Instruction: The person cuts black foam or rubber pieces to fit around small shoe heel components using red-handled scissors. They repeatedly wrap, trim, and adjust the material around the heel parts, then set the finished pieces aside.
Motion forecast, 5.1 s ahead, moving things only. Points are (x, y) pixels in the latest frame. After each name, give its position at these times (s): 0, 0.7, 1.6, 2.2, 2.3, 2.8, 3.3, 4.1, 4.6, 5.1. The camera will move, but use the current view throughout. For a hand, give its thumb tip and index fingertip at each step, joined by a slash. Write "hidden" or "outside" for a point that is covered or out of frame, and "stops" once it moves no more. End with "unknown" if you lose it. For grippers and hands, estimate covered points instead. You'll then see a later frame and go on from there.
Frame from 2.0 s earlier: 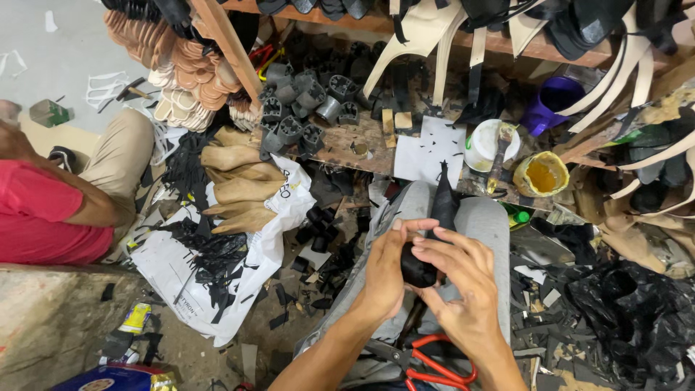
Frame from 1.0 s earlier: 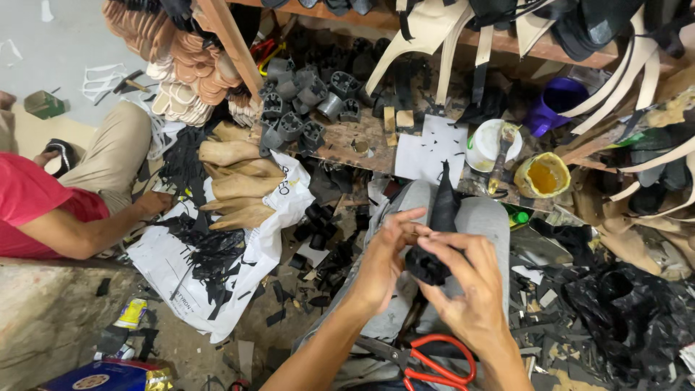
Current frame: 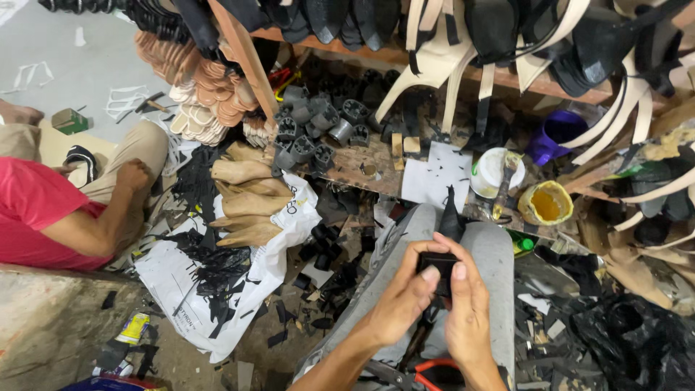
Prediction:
black fabric-wrapped heel block: (437, 272) (422, 265) (330, 234) (299, 270) (298, 257) hidden hidden hidden hidden hidden
black fabric piece: (450, 218) (450, 218) (450, 218) (450, 218) (450, 218) (450, 218) (468, 302) (487, 263) (464, 238) (494, 249)
left hand: (432, 268)/(443, 254) (403, 248)/(424, 256) (311, 224)/(327, 217) (282, 261)/(291, 264) (288, 260)/(294, 262) (341, 249)/(347, 241) (424, 251)/(446, 251) (482, 291)/(484, 239) (437, 236)/(455, 242) (455, 252)/(453, 258)
right hand: (459, 263)/(440, 239) (425, 270)/(424, 243) (465, 268)/(460, 245) (492, 279)/(482, 267) (489, 276)/(480, 265) (452, 277)/(470, 256) (483, 328)/(480, 281) (526, 303)/(489, 278) (489, 297)/(450, 277) (510, 256)/(500, 233)

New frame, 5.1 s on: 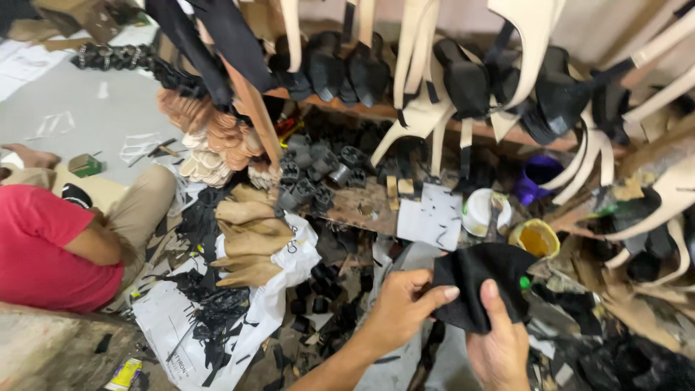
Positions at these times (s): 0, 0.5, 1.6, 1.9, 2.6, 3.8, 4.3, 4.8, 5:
black fabric piece: (480, 282) (517, 289) (536, 336) (537, 334) (506, 300) (505, 294) (483, 294) (493, 291) (490, 287)
grey plastic heel block: hidden hidden (291, 172) (297, 187) (442, 278) (444, 279) (402, 267) (430, 277) (427, 274)
left hand: (446, 286)/(445, 292) (372, 144)/(379, 141) (315, 195)/(300, 167) (317, 185)/(297, 170) (437, 280)/(433, 261) (447, 302)/(436, 265) (426, 288)/(401, 245) (420, 282)/(415, 254) (418, 283)/(414, 257)
right hand: (500, 291)/(489, 269) (544, 294)/(538, 268) (564, 335)/(551, 314) (571, 337)/(555, 313) (487, 309)/(506, 272) (491, 295)/(506, 266) (440, 290)/(452, 281) (470, 294)/(480, 276) (467, 294)/(480, 273)

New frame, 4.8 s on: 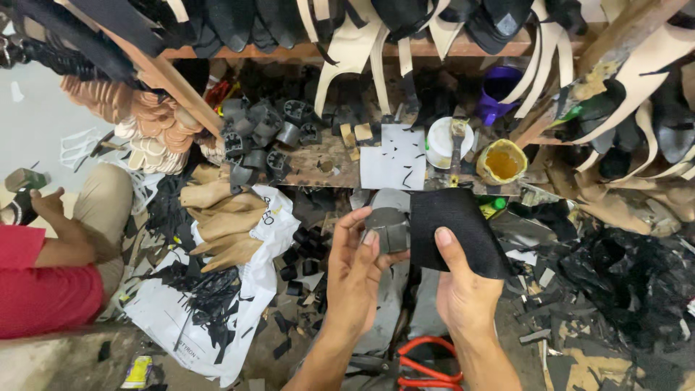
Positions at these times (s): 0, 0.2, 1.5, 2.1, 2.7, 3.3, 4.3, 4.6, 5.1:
black fabric piece: (454, 231) (449, 229) (441, 231) (437, 236) (439, 243) (440, 242) (442, 237) (447, 230) (443, 237)
grey plastic heel block: (387, 230) (383, 228) (384, 232) (379, 232) (378, 245) hidden hidden hidden hidden
left hand: (376, 238)/(369, 209) (374, 240)/(368, 212) (405, 251)/(376, 215) (393, 241)/(385, 209) (411, 258)/(405, 223) (403, 266)/(407, 234) (408, 279)/(412, 244) (411, 264)/(404, 222) (407, 269)/(401, 225)
right hand: (432, 238)/(441, 216) (428, 240)/(439, 214) (418, 238)/(427, 215) (432, 238)/(436, 223) (423, 247)/(428, 240) (441, 246)/(451, 228) (442, 241)/(453, 224) (442, 234)/(458, 216) (435, 241)/(453, 215)

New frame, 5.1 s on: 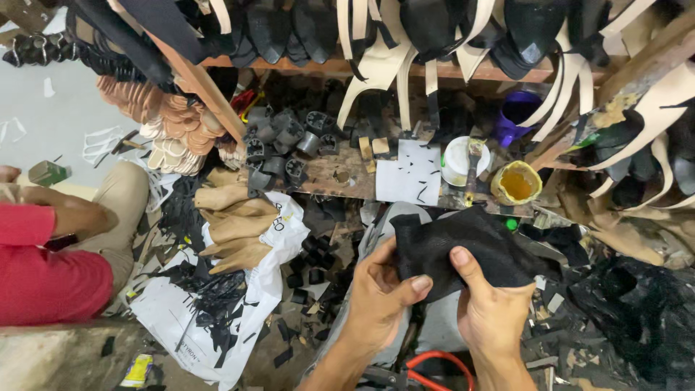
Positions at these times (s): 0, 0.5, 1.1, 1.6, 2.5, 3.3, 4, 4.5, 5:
black fabric piece: (462, 251) (465, 243) (464, 253) (454, 249) (446, 243) (448, 247) (435, 239) (373, 210) (354, 209)
red-handled scissors: (408, 376) (408, 376) (408, 376) (408, 376) (408, 376) (408, 376) (408, 376) (401, 382) (448, 365)
left hand: (426, 280)/(420, 236) (435, 274)/(427, 230) (415, 267)/(428, 232) (422, 264)/(421, 237) (425, 274)/(418, 238) (426, 270)/(419, 229) (404, 246)/(404, 215) (363, 217)/(376, 199) (335, 214)/(356, 200)
right hand: (454, 254)/(473, 230) (449, 256)/(461, 245) (450, 253)/(464, 242) (454, 252)/(462, 230) (439, 262)/(445, 241) (446, 252)/(450, 231) (452, 247)/(451, 235) (444, 380)/(433, 363) (461, 379)/(452, 364)

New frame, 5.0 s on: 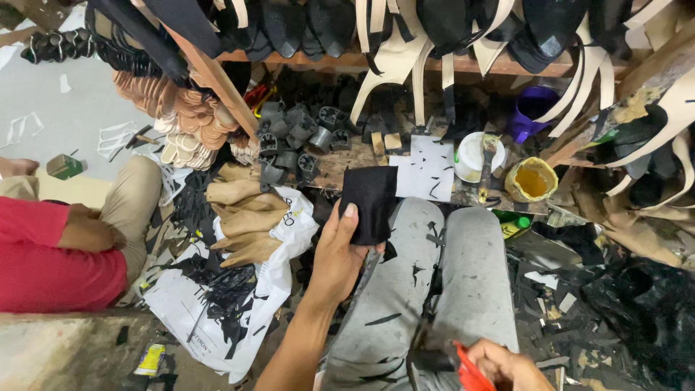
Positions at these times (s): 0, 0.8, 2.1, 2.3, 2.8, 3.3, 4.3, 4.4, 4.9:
black fabric piece: (368, 203) (416, 226) (391, 228) (386, 228) (388, 233) (400, 245) (432, 271) stops
red-handled scissors: (459, 361) (511, 240) (431, 295) (433, 299) (429, 292) (432, 286) (420, 387) stops
left hand: (350, 208)/(370, 194) (375, 222)/(403, 226) (380, 239)/(382, 219) (377, 238)/(383, 219) (379, 243)/(380, 222) (392, 252)/(398, 234) (429, 307)/(399, 241) (432, 308)/(405, 259) (437, 305)/(412, 278)
right hand: (471, 375)/(463, 360) (466, 271)/(474, 258) (418, 326)/(440, 315) (422, 325)/(437, 322) (417, 320)/(437, 315) (421, 305)/(437, 308) (449, 310)/(475, 278) (445, 301)/(469, 281) (453, 293)/(471, 288)

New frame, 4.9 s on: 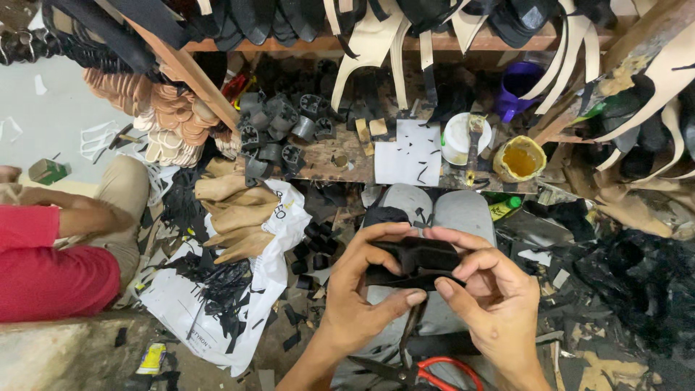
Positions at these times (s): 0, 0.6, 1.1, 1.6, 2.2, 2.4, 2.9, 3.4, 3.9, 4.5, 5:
black fabric piece: (415, 263) (410, 263) (405, 261) (411, 267) (407, 272) (408, 271) (393, 257) (392, 219) (392, 218) (392, 216) (400, 210)
black-handled hammer: (434, 345) (434, 345) (434, 345) (434, 345) (434, 345) (434, 345) (434, 345) (430, 344) (415, 335) (396, 320) (433, 238)
left hand: (421, 295)/(395, 269) (408, 273)/(385, 278) (402, 273)/(381, 277) (403, 269)/(386, 279) (425, 298)/(380, 262) (424, 298)/(386, 249) (411, 280)/(389, 228) (404, 236)/(391, 201) (403, 235)/(392, 201) (404, 232)/(393, 199) (412, 226)/(399, 193)
right hand: (438, 282)/(456, 276) (434, 276)/(441, 279) (429, 277)/(436, 277) (420, 281)/(429, 255) (431, 268)/(426, 247) (423, 283)/(423, 254) (450, 300)/(444, 295) (468, 357)/(451, 327) (459, 343)/(444, 322) (420, 317)/(424, 308) (434, 259)/(445, 249)

